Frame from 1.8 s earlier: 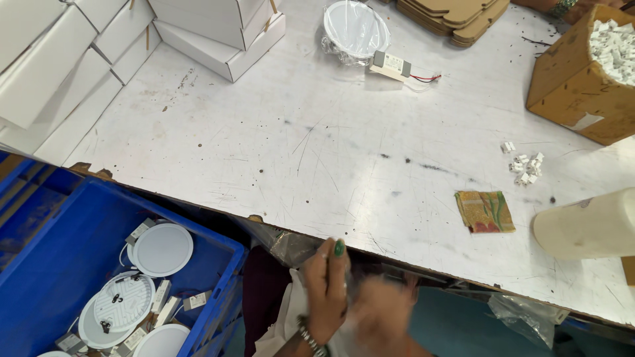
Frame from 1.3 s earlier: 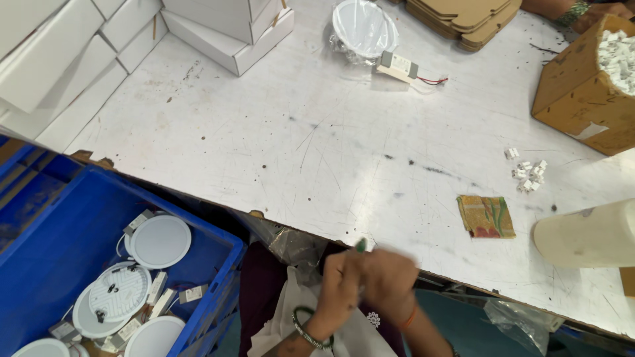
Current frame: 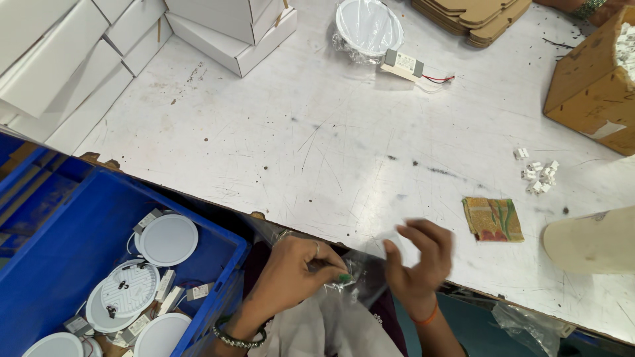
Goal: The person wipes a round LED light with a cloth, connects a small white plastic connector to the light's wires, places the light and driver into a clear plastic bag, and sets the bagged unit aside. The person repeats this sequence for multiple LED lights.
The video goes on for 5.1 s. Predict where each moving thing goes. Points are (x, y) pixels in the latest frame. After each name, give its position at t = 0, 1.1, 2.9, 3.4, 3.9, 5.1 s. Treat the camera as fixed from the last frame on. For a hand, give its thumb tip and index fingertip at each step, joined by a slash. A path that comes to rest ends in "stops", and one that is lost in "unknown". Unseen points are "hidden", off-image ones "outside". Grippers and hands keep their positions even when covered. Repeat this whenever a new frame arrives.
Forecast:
clear plastic bag: (359, 270) (338, 245) hidden hidden hidden (277, 182)
yellow-green patterned cloth: (493, 219) (493, 219) (493, 219) (493, 219) (438, 215) (348, 207)
left hand: (344, 273)/(343, 268) (302, 270)/(308, 247) unknown
right hand: (390, 241)/(401, 239) (351, 239)/(366, 199) (374, 271)/(376, 259) (421, 272)/(427, 262) (457, 233)/(478, 221) (355, 216)/(361, 188)

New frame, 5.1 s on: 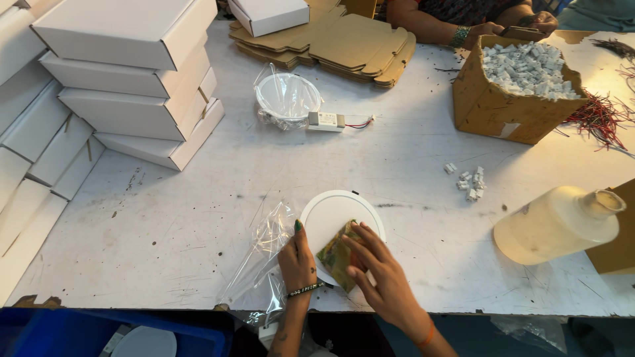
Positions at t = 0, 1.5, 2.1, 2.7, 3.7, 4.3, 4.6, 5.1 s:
yellow-green patterned cloth: (340, 256) (325, 202) (311, 224) (358, 258) (336, 212) (361, 294) (348, 226) (353, 227)
white LED driver with wires: (268, 335) (257, 325) stops
left hand: (298, 221)/(310, 250) (292, 234)/(307, 258) (296, 237)/(310, 257) (301, 228)/(309, 256) (300, 233)/(303, 261) stops
right hand: (350, 271)/(347, 240) (346, 227)/(316, 203) (340, 245)/(306, 236) (383, 281)/(349, 262) (363, 234)/(330, 211) (386, 322)/(360, 287) (361, 259)/(345, 222) (366, 249)/(346, 218)

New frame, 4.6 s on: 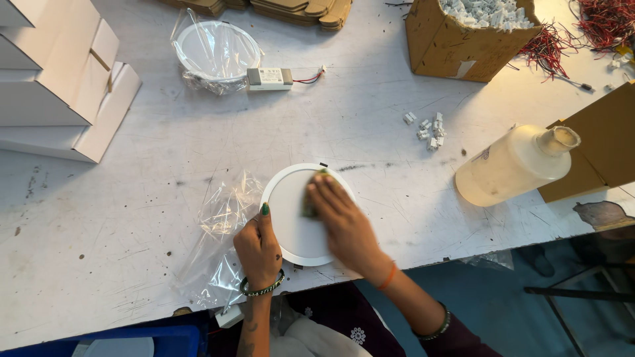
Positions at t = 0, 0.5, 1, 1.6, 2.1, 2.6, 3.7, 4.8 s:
clear plastic bag: (220, 241) (217, 240) (213, 241) (215, 240) (212, 240) (215, 239) (217, 229) (261, 144)
yellow-green patterned cloth: (315, 194) (319, 195) (328, 191) (309, 231) (264, 209) (342, 228) (435, 172) (435, 172)
round white LED light: (308, 214) (308, 213) (303, 211) (305, 208) (303, 203) (301, 199) (300, 191) (341, 208)
left hand: (263, 208)/(272, 236) (260, 208)/(271, 234) (253, 209)/(269, 236) (254, 207)/(270, 233) (250, 208)/(268, 229) (265, 202)/(271, 233) (268, 199)/(275, 221) (259, 122)/(251, 108)
right hand: (332, 226)/(310, 192) (337, 215)/(311, 187) (355, 213)/(316, 190) (341, 229)/(301, 234) (296, 216)/(258, 218) (375, 230)/(343, 236) (299, 232)/(276, 204) (367, 182)/(364, 164)

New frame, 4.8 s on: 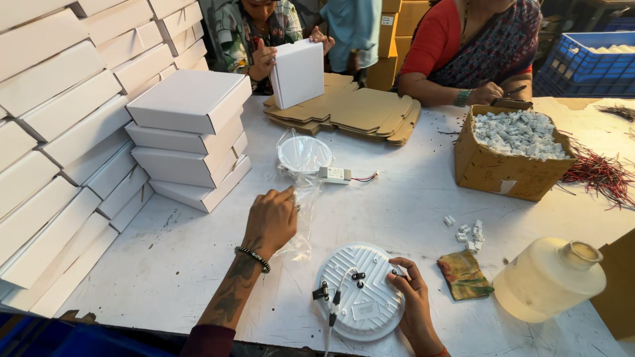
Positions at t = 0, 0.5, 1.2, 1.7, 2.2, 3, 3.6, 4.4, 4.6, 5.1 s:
clear plastic bag: (300, 218) (305, 230) (345, 232) (321, 229) (294, 249) (294, 263) (303, 271) (297, 284) (290, 296) (294, 296)
round white LED light: (360, 292) (352, 324) (348, 335) (350, 309) (360, 284) (344, 306) (339, 312) (313, 308) (302, 307) (298, 293)
left hand: (299, 200)/(297, 191) (312, 223)/(316, 190) (338, 267)/(363, 255) (312, 296)/(352, 251) (317, 329)/(347, 283) (338, 303)/(363, 250) (348, 318)/(365, 301) (339, 313)/(332, 319) (346, 329)/(337, 337) outside
right hand: (387, 271)/(388, 254) (381, 298)/(362, 270) (378, 306)/(371, 257) (384, 289)/(376, 256) (395, 272)/(394, 260) (357, 320)/(367, 305) (368, 303)/(381, 275) (346, 313)/(356, 284) (338, 329)/(349, 296) (332, 308)/(350, 279)

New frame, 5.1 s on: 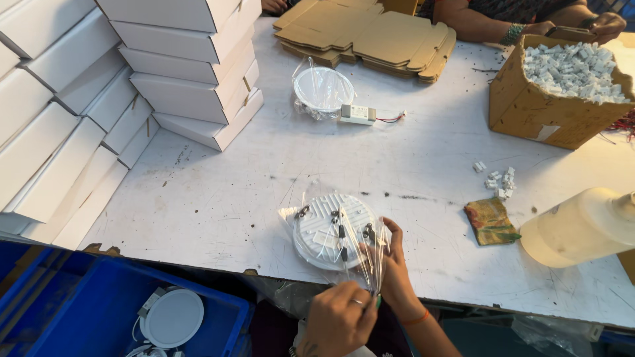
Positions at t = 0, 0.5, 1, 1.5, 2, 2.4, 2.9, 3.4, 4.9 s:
clear plastic bag: (332, 233) (321, 228) (314, 229) (343, 230) (341, 227) (320, 220) (290, 200) stops
round white LED light: (334, 231) (320, 226) (313, 228) (329, 227) (329, 227) (316, 225) (290, 206) stops
white LED driver with wires: (348, 299) (329, 299) (334, 302) (339, 304) (344, 306) (346, 321) (389, 251) (368, 244) (342, 229)
left hand: (379, 303)/(363, 297) (302, 284)/(297, 280) (333, 274)/(338, 262) (360, 283)/(357, 286) (326, 284)/(329, 269) (369, 270)/(369, 244) (369, 255)/(386, 234) (391, 261)/(404, 246) (390, 224)/(391, 223)
right hand: (363, 245)/(379, 220) (357, 248)/(363, 225) (361, 241)/(359, 232) (407, 244)/(419, 222) (356, 315)/(366, 294) (328, 329)/(335, 295) (420, 255)/(396, 244) (412, 266)/(402, 246) (401, 204)/(394, 202)

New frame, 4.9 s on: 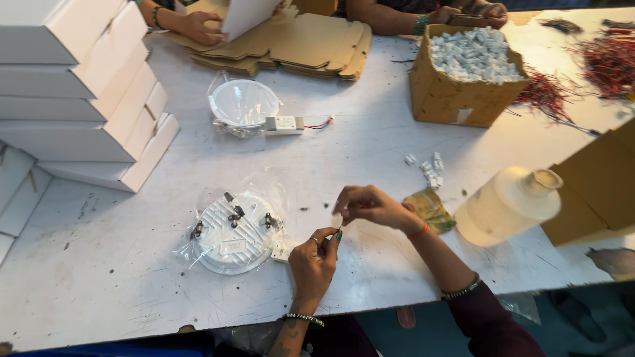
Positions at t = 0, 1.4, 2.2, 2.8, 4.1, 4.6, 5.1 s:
white LED driver with wires: (286, 253) (281, 243) (283, 242) (284, 241) (288, 246) (288, 247) (307, 232)
small white plastic connector: (337, 217) (340, 220) (346, 220) (343, 221) (345, 222) (344, 223) (362, 189)
left hand: (335, 235)/(336, 234) (324, 228)/(323, 226) (330, 230)/(329, 227) (332, 228)/(330, 224) (335, 237)/(335, 227) (334, 243)/(335, 232) (322, 236)/(324, 218)
right hand: (342, 213)/(335, 212) (345, 220)/(333, 221) (346, 228)/(335, 219) (343, 228)/(332, 220) (346, 226)/(340, 221) (344, 229)/(339, 228) (359, 189)/(354, 189)

